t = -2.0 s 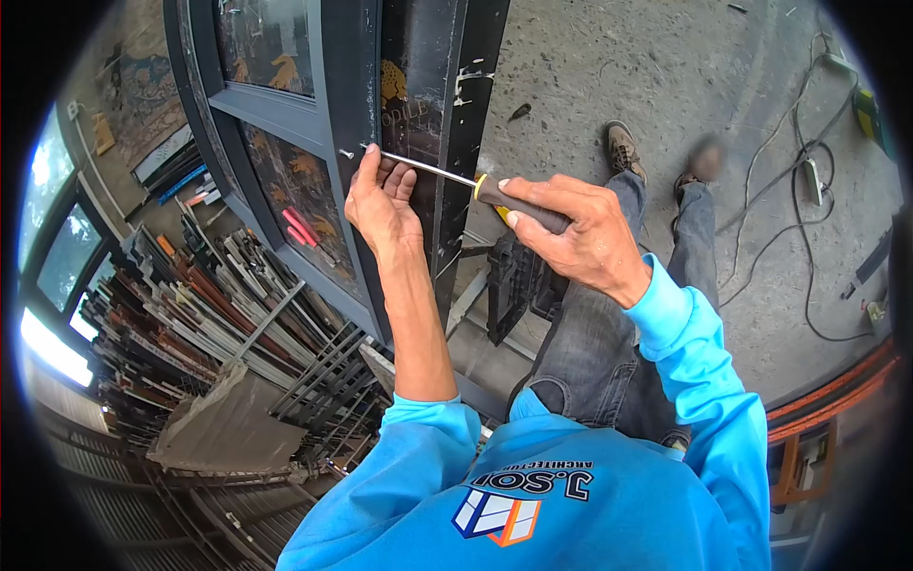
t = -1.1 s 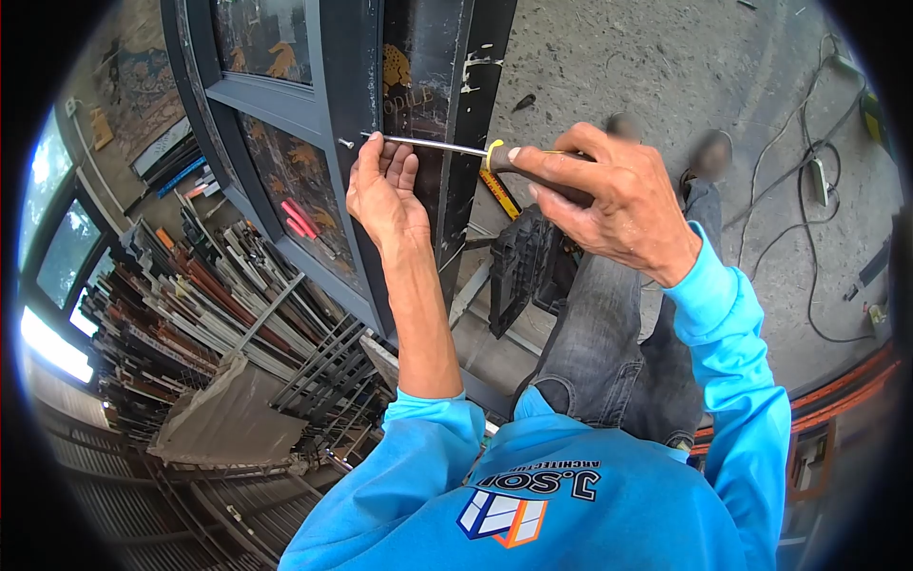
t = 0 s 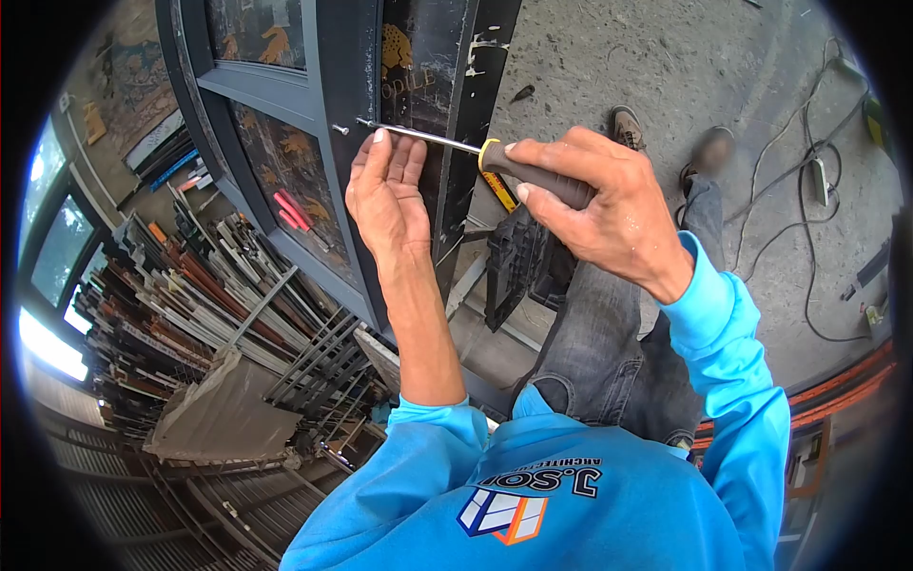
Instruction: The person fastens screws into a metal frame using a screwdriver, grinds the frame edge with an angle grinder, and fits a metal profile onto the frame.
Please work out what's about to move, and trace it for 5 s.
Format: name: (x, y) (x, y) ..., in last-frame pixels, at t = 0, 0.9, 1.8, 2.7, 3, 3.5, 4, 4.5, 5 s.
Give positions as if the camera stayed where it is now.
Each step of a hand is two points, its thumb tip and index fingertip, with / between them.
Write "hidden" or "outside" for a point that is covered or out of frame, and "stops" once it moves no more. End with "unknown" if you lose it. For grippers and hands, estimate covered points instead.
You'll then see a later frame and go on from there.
yellow and black screwdriver: (491, 154) (490, 168) (489, 173) (503, 183) (504, 159) (483, 162) (493, 166) (496, 162) (490, 174)
left hand: (372, 133)/(380, 133) (395, 148)/(339, 71) (401, 136)/(394, 125) (410, 140)/(393, 129) (404, 135)/(390, 129) (404, 135)/(392, 133) (406, 141)/(394, 129) stops
right hand: (539, 194)/(522, 155) (534, 209)/(524, 166) (516, 220)/(521, 154) (529, 218)/(523, 198) (560, 226)/(542, 149) (524, 221)/(536, 136) (534, 212)/(550, 149) (528, 214)/(551, 141) (519, 212)/(533, 161)

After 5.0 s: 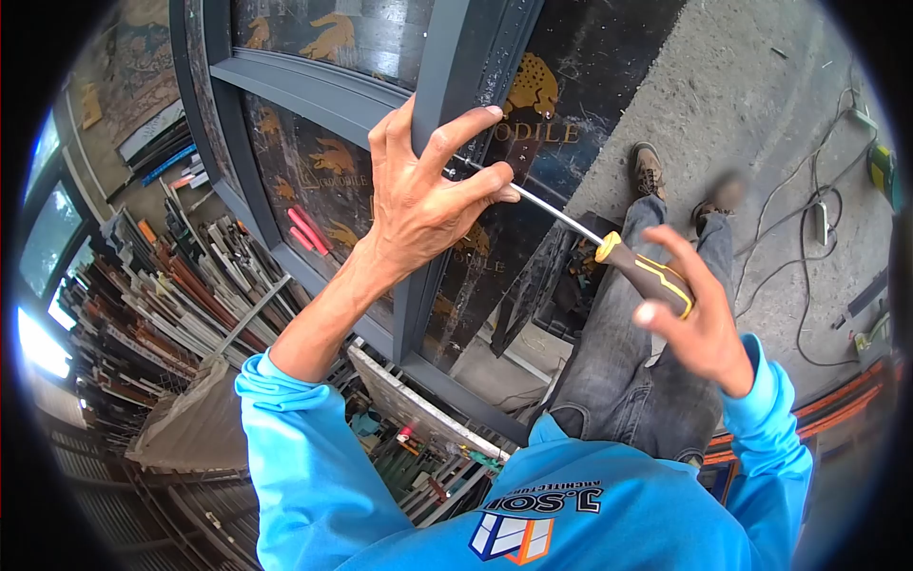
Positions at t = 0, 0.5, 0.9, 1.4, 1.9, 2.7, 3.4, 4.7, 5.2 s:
right hand: (642, 296)/(644, 237) (649, 273)/(613, 263) (649, 248)/(615, 278) (654, 261)/(616, 272) (658, 262)/(626, 272) (644, 291)/(651, 228) (633, 283)/(638, 239) (643, 259)/(618, 250) (655, 263)/(618, 261)

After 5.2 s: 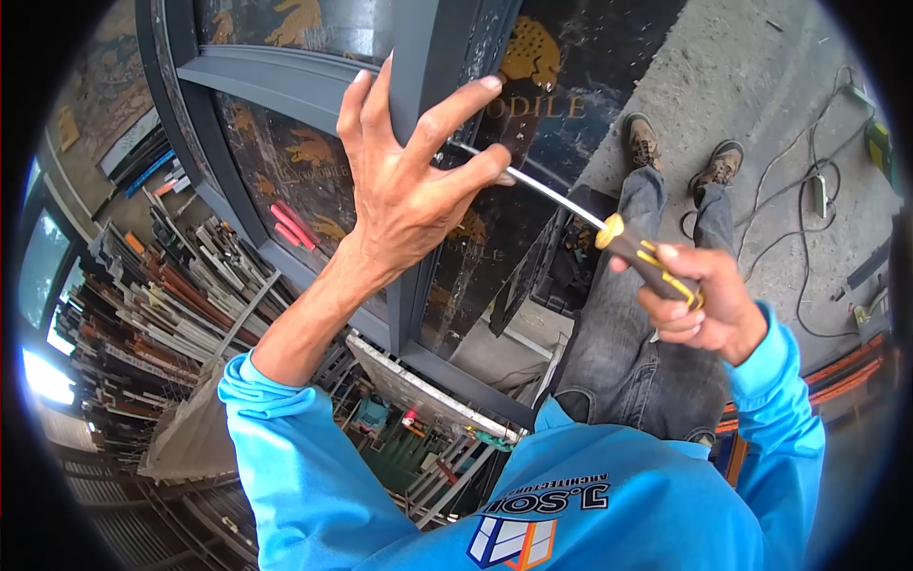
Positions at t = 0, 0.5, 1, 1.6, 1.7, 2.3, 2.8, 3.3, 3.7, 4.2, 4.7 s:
yellow and black screwdriver: (609, 231) (607, 221) (611, 219) (608, 236) (616, 224) (616, 222) (621, 210) (604, 227) (608, 223) (606, 232) (592, 237)
left hand: (499, 178)/(502, 163) (488, 168)/(493, 156) (491, 166)/(495, 157) (496, 173)/(501, 165) (500, 169)/(495, 162) (494, 165)/(497, 155) (492, 161)/(501, 155) (384, 185)/(340, 51) (385, 187)/(361, 91) (421, 172)/(395, 123) (416, 170)/(385, 131)
right hand: (672, 253)/(630, 249) (664, 236)/(630, 256) (666, 237)/(633, 273) (664, 269)/(626, 275) (648, 282)/(635, 253) (651, 283)/(669, 214) (653, 258)/(672, 201) (629, 285)/(648, 232) (633, 261)/(631, 223) (652, 222)/(612, 247) (624, 225)/(590, 255)

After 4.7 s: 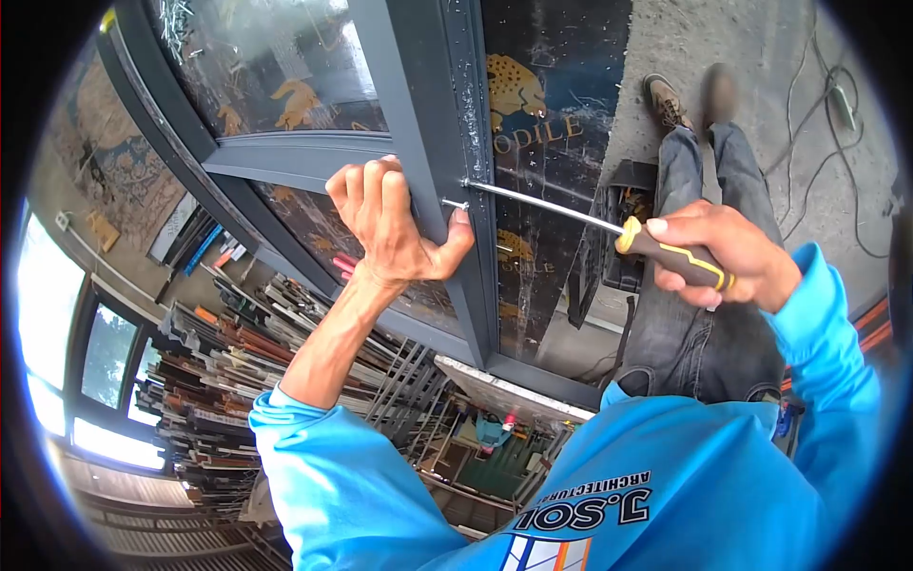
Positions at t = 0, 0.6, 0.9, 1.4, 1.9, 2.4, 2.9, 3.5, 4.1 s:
yellow and black screwdriver: (626, 236) (633, 227) (636, 220) (634, 230) (636, 234) (629, 233) (628, 240) (634, 224) (633, 223)
left hand: (450, 214)/(410, 189) (458, 206)/(413, 172) (503, 230)/(400, 155) (464, 226)/(423, 180) (471, 234)/(429, 193) (465, 224)/(423, 181) (467, 224)/(430, 180) (467, 218)/(425, 178) (465, 215)/(423, 172)
right hand: (652, 218)/(629, 252) (658, 236)/(637, 233) (676, 245)/(688, 198) (665, 269)/(660, 212) (665, 270)/(666, 220) (654, 259)/(646, 234) (652, 281)/(633, 228) (660, 256)/(663, 200) (658, 242)/(657, 203)

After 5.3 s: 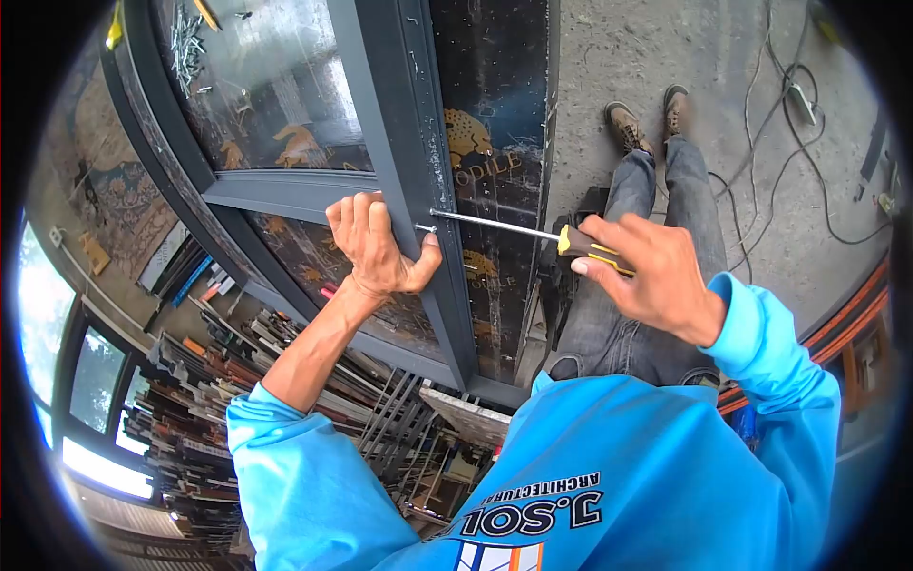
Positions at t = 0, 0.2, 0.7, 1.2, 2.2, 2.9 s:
yellow and black screwdriver: (562, 240) (576, 245) (576, 183) (702, 120) hidden hidden
right hand: (587, 269)/(587, 226) (573, 250)/(568, 235) (578, 235)/(563, 251) (771, 272)/(778, 274) unknown

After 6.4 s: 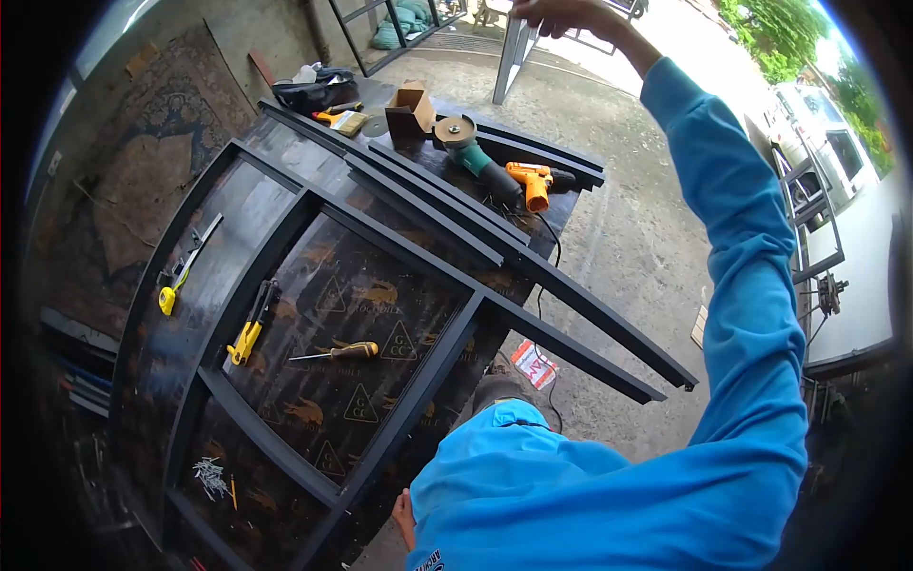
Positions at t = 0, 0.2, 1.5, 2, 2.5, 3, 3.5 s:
green angle grinder: (475, 158) (475, 161) (762, 369) (649, 478) (561, 526) outside outside
left hand: (412, 486)/(419, 487) (440, 473)/(441, 473) (414, 511)/(418, 514) (348, 503)/(353, 496) outside/(553, 536) outside outside
right hand: (501, 57)/(507, 51) (479, 177)/(493, 160) (768, 382)/(770, 366) (663, 496)/(666, 488) (553, 555)/(565, 522) outside outside/(374, 559)

